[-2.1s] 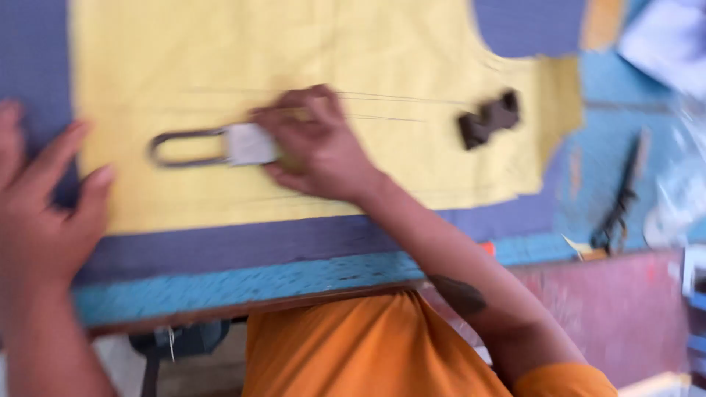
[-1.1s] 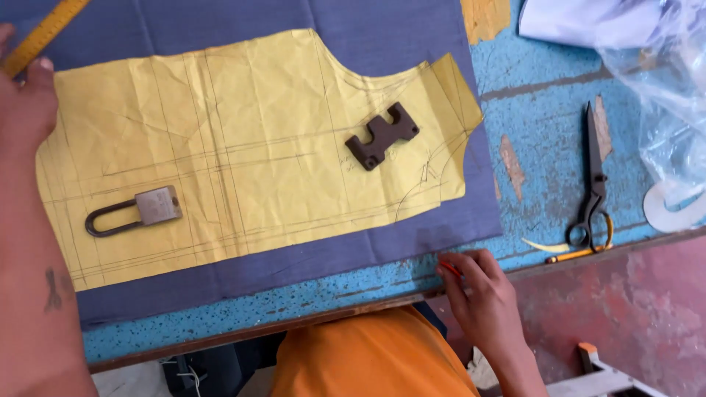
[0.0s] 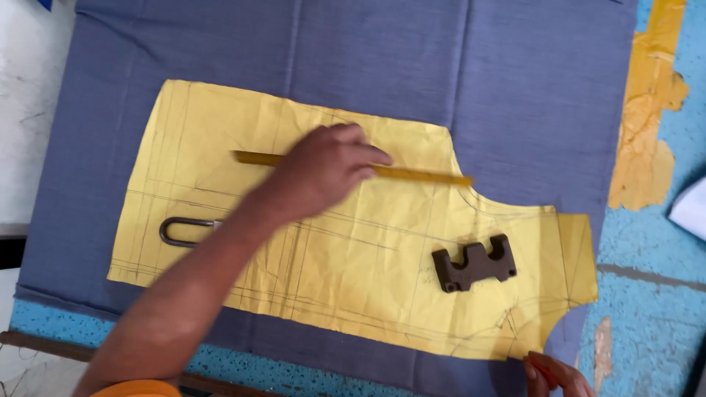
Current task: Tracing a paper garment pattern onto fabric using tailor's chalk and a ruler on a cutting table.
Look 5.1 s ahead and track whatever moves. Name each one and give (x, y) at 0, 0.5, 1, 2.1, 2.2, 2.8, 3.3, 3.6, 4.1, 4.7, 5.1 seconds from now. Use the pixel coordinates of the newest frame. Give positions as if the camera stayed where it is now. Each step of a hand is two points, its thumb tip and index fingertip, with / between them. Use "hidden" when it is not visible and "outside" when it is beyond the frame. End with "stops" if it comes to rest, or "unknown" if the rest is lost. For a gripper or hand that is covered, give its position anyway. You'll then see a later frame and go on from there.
orange tailor's chalk: (541, 368) (538, 359) (535, 350) (378, 104) (372, 104) (375, 109) (423, 120) (452, 125) (482, 188) (526, 281) (556, 343)
yellow ruler: (353, 169) (371, 163) (376, 129) (369, 125) (367, 124) (364, 124) (367, 126) (375, 127) (350, 171) (351, 174) (359, 182)
dark notched metal weight: (474, 266) (474, 266) (474, 266) (474, 266) (474, 266) (474, 266) (474, 266) (474, 266) (470, 269) (436, 291) (449, 295)
left hand: (374, 171)/(391, 161) (403, 220)/(386, 163) (412, 187)/(403, 130) (421, 182)/(405, 129) (421, 182)/(404, 130) (422, 180)/(405, 130) (422, 178)/(408, 128) (419, 177)/(407, 128) (384, 232)/(379, 182) (382, 235)/(380, 183) (393, 231)/(386, 192)

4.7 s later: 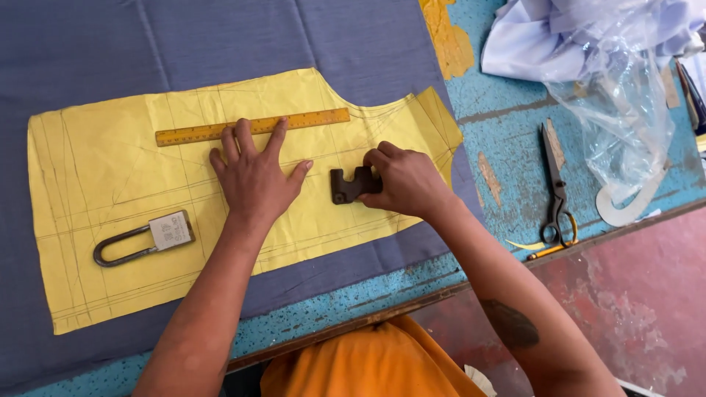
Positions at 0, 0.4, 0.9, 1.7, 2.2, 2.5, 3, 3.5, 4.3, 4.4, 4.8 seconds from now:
orange tailor's chalk: (408, 135) (442, 162) (443, 102) (361, 102) (357, 105) (359, 107) (371, 106) (375, 103) (389, 100) (396, 97) (368, 93)
yellow ruler: (254, 127) (263, 129) (346, 127) (369, 124) (371, 122) (374, 121) (374, 121) (382, 122) (384, 120) (383, 118) (355, 129)
left hand: (303, 166)/(281, 126) (309, 157)/(289, 131) (392, 165)/(369, 135) (421, 168)/(396, 133) (425, 163)/(401, 123) (428, 158)/(400, 118) (428, 156)/(400, 114) (441, 152)/(407, 114) (440, 143)/(406, 108) (441, 143)/(406, 106) (407, 148)/(377, 130)
right hand: (365, 201)/(370, 167) (439, 176)/(421, 153) (444, 104)/(435, 91) (363, 99)/(355, 100) (366, 104)/(355, 105) (362, 102)/(353, 106) (376, 98)/(364, 105) (379, 95)/(368, 102) (395, 90)/(386, 103) (402, 88)/(391, 100) (380, 86)/(357, 91)

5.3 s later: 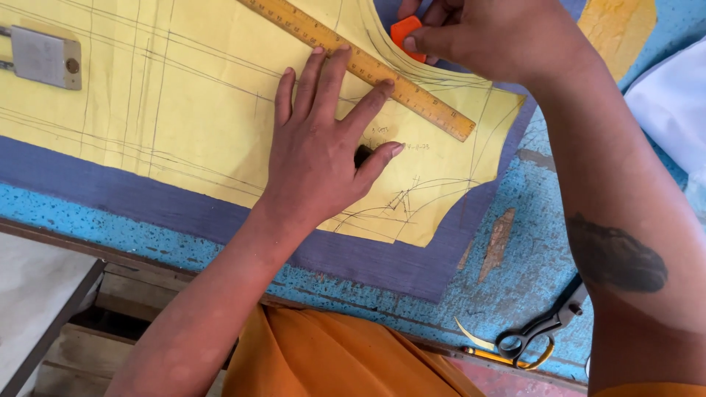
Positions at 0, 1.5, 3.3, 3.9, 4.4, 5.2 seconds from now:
orange tailor's chalk: (409, 37) (383, 13) outside (445, 36) (436, 53) (428, 63)
yellow ruler: (353, 60) (348, 11) hidden (339, 30) (389, 79) (427, 97)
left hand: (398, 141)/(388, 85) (382, 72)/(347, 4) unknown
right hand: (407, 41)/(407, 26) (388, 6)/outside outside (459, 32)/(442, 24) (447, 46)/(431, 35) (438, 68)/(414, 65)

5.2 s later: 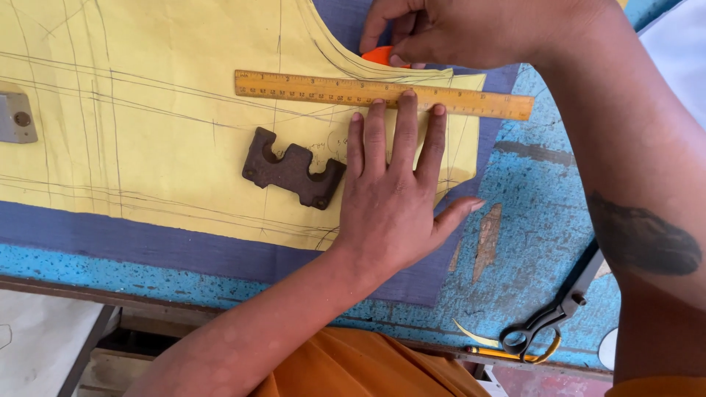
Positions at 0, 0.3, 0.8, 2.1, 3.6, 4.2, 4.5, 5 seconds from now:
orange tailor's chalk: (384, 57) (385, 59) (413, 62) hidden (67, 232) (94, 309) (194, 360) outside
yellow ruler: (384, 96) (388, 96) (389, 97) (376, 125) outside outside (163, 209) (171, 215)
left hand: (483, 197)/(437, 107) (480, 193)/(444, 104) (480, 186)/(444, 100) (374, 124)/(376, 111) outside outside (160, 217)/(181, 197) (121, 209)/(235, 234)
right hand: (395, 62)/(369, 62) (394, 59)/(371, 67) (416, 52)/(396, 66) (535, 250)/(505, 247) (31, 210)/(25, 176) (47, 293)/(78, 282) (195, 373)/(180, 338) outside

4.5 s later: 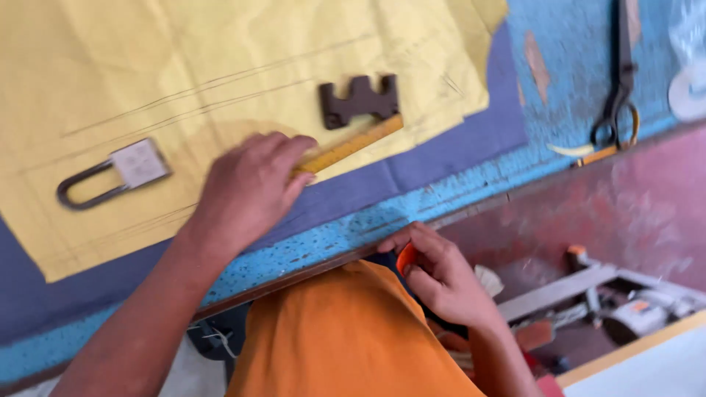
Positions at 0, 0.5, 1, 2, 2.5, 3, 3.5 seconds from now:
orange tailor's chalk: (406, 258) (459, 293) (397, 318) (404, 150) (341, 178) (268, 211) (282, 211)
yellow ruler: (303, 169) (309, 176) (319, 163) (319, 168) (291, 180) (262, 192) (231, 205)
left hand: (305, 175)/(310, 152) (268, 207)/(365, 151) (268, 196)/(375, 143) (273, 192)/(383, 137) unknown
right hand: (414, 266)/(383, 251) (461, 301)/(471, 296) (393, 327)/(412, 305) (413, 159)/(399, 167) (400, 157)/(387, 163) (268, 210)/(282, 207) (279, 216)/(295, 209)

